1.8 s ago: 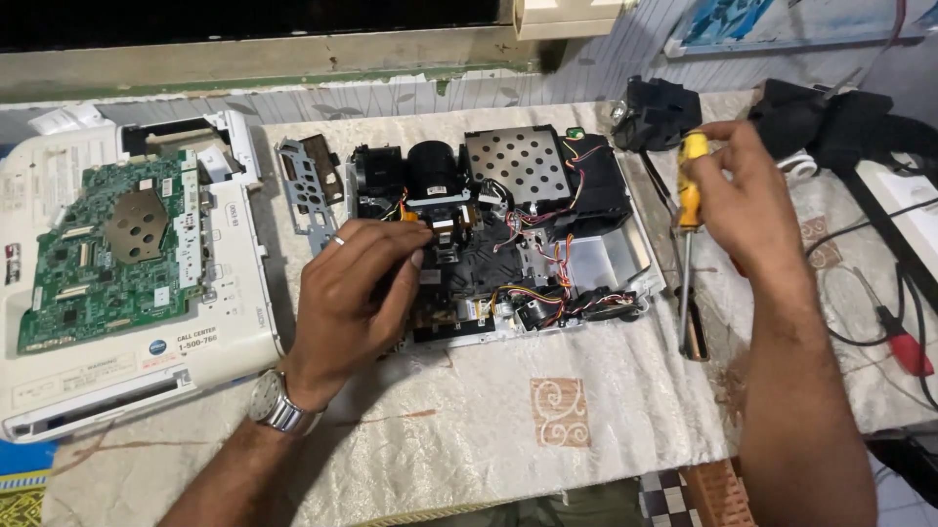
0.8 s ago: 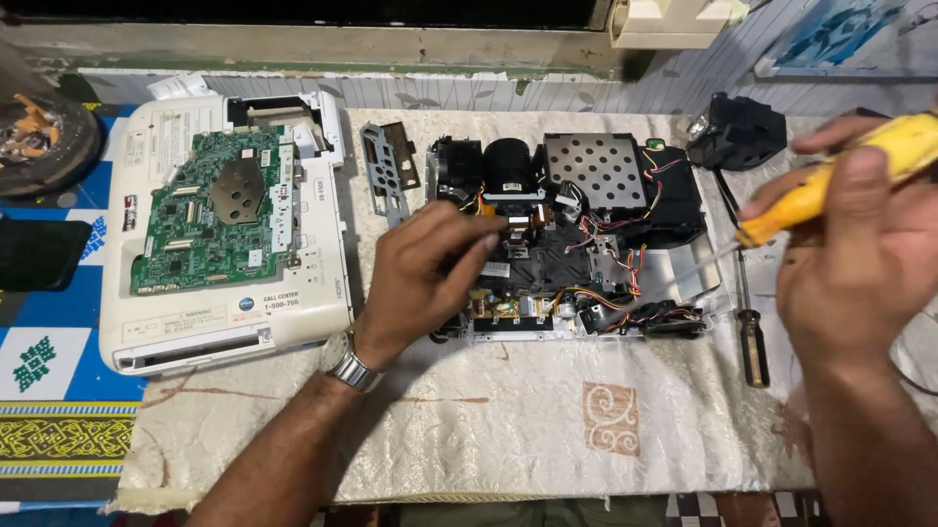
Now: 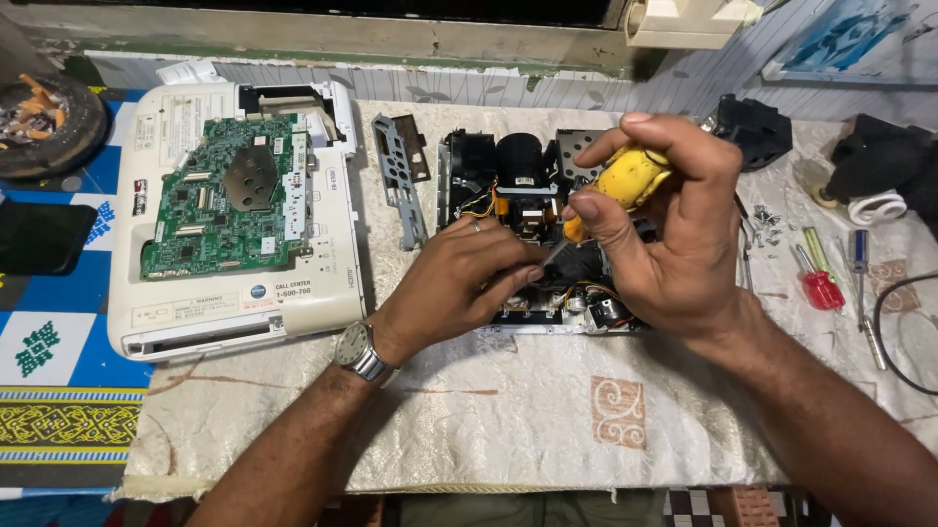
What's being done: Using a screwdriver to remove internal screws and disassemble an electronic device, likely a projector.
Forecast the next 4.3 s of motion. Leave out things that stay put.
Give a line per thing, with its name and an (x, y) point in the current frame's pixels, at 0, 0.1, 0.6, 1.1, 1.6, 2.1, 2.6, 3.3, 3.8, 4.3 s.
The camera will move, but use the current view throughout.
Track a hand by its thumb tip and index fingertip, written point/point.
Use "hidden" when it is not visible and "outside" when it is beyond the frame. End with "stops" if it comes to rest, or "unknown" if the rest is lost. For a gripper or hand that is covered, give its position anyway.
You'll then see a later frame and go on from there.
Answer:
yellow-handled screwdriver: (594, 209) (595, 210) (592, 202) (561, 204) (563, 210) (573, 205) (570, 207) (569, 212) (568, 217) (561, 216)
left hand: (538, 277)/(547, 258) (540, 278)/(546, 259) (537, 275)/(546, 257) (538, 278)/(542, 253) (547, 275)/(527, 265) (544, 270)/(551, 249) (542, 270)/(554, 240) (549, 271)/(546, 257) (544, 267)/(554, 252) (549, 274)/(539, 258)
right hand: (588, 193)/(637, 130) (585, 193)/(638, 130) (556, 213)/(616, 137) (552, 222)/(560, 169) (592, 195)/(544, 147) (577, 203)/(552, 147) (580, 213)/(561, 154) (566, 201)/(568, 162) (589, 194)/(565, 141) (564, 201)/(562, 134)

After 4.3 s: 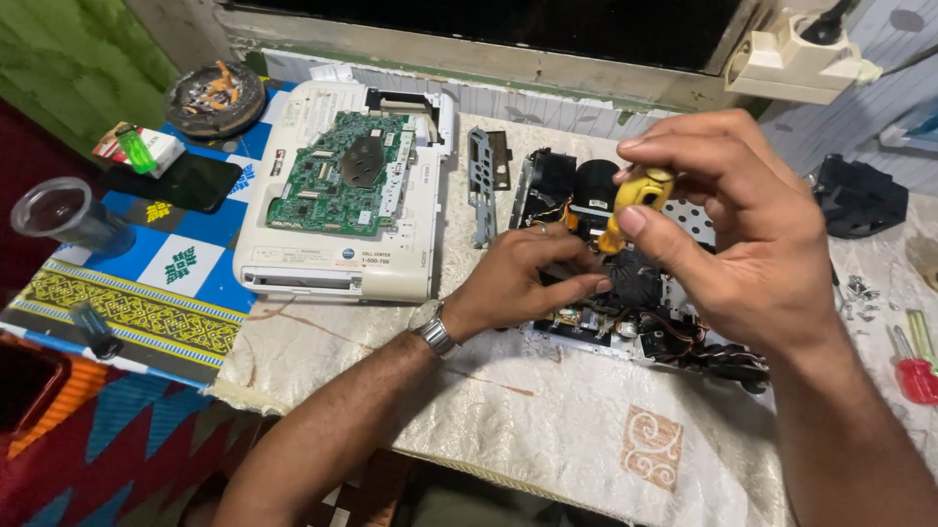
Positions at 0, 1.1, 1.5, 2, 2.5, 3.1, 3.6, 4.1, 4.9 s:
yellow-handled screwdriver: (620, 224) (634, 201) (650, 207) (707, 203) (833, 173) outside outside outside (663, 123)
left hand: (603, 288)/(597, 273) (598, 277)/(604, 260) (605, 285)/(598, 269) (602, 292)/(614, 267) (589, 287)/(595, 263) (754, 304)/(753, 298) (850, 289)/(870, 307) (789, 218)/(797, 226) (591, 193)/(606, 171)
right hand: (625, 212)/(634, 152) (612, 216)/(623, 132) (644, 214)/(644, 124) (723, 185)/(758, 84) (905, 130)/outside outside unknown

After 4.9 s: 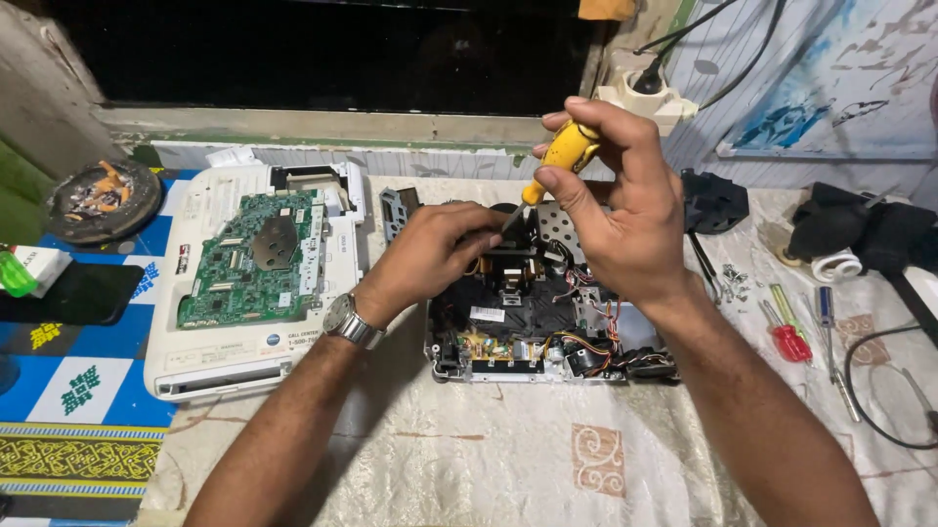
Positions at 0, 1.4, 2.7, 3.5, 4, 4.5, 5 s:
yellow-handled screwdriver: (536, 187) (484, 171) (463, 198) (466, 197) (466, 194) (462, 193) (459, 190)
left hand: (500, 241)/(509, 219) (446, 251)/(467, 239) (476, 252)/(479, 242) (476, 251)/(478, 244) (476, 251)/(478, 239) stops
right hand: (544, 171)/(575, 108) (487, 147)/(500, 85) (459, 188)/(459, 135) (458, 189)/(466, 133) (466, 182)/(459, 134) (460, 181)/(448, 134) (451, 192)/(442, 145)

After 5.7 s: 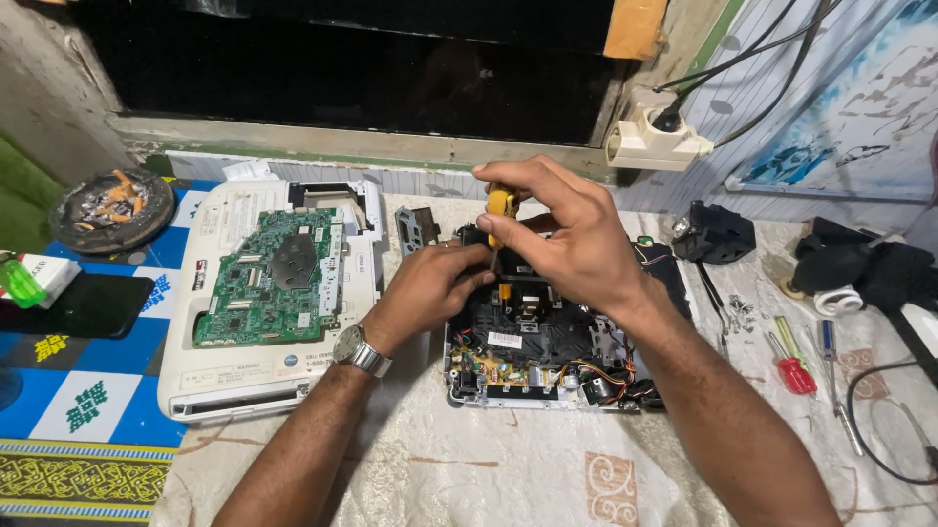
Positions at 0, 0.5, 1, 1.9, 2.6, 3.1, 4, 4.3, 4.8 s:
right hand: (483, 219)/(480, 173) (467, 231)/(477, 177) (477, 222)/(489, 171) (494, 220)/(483, 176) (490, 208)/(471, 162) (498, 205)/(479, 161) (493, 214)/(479, 169) (499, 206)/(495, 166) (497, 191)/(472, 172)

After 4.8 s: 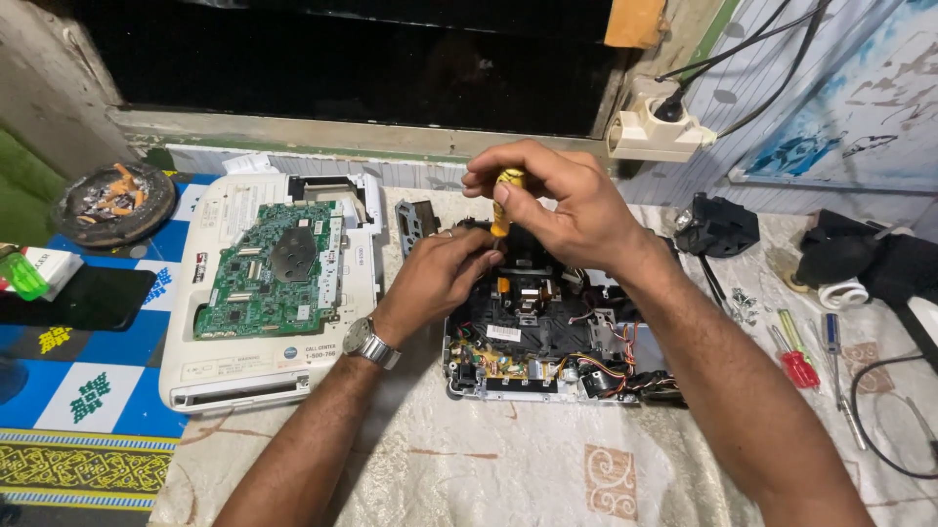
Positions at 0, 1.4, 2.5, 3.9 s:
left hand: (496, 258)/(500, 252) (510, 255)/(502, 250) (500, 256)/(481, 254) (484, 290)/(489, 260)
right hand: (493, 182)/(468, 162) (502, 190)/(494, 141) (482, 250)/(495, 236) (512, 245)/(506, 207)

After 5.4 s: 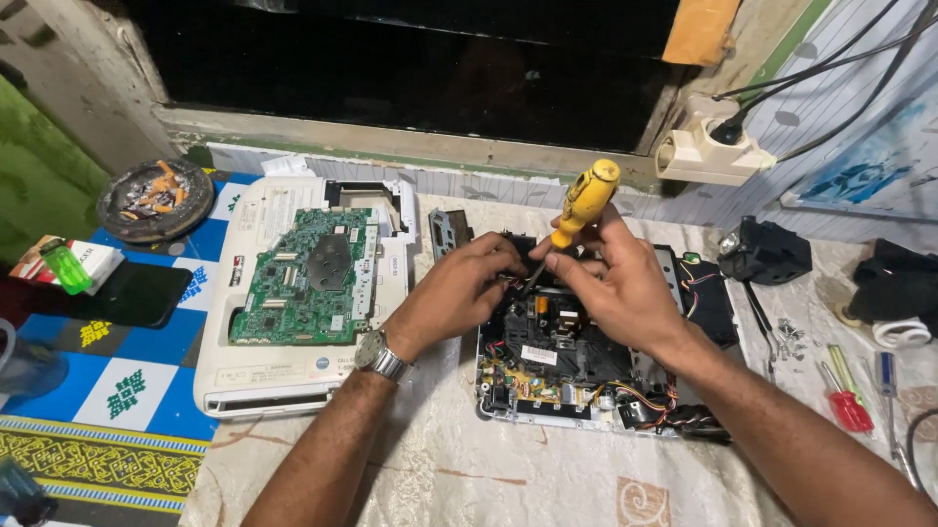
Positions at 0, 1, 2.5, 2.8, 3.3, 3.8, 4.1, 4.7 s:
yellow-handled screwdriver: (567, 231) (590, 235) outside outside outside (722, 245) (687, 248) (700, 251)
left hand: (505, 291)/(520, 281) (505, 293)/(521, 244) (782, 327)/(768, 344) (794, 327)/(783, 332) (708, 288)/(691, 302) (596, 301)/(599, 283) (602, 300)/(603, 283) (610, 311)/(621, 269)
right hand: (553, 262)/(553, 228) (576, 260)/(575, 232) outside outside outside (687, 258)/(808, 160) (656, 269)/(740, 183) (667, 274)/(752, 188)

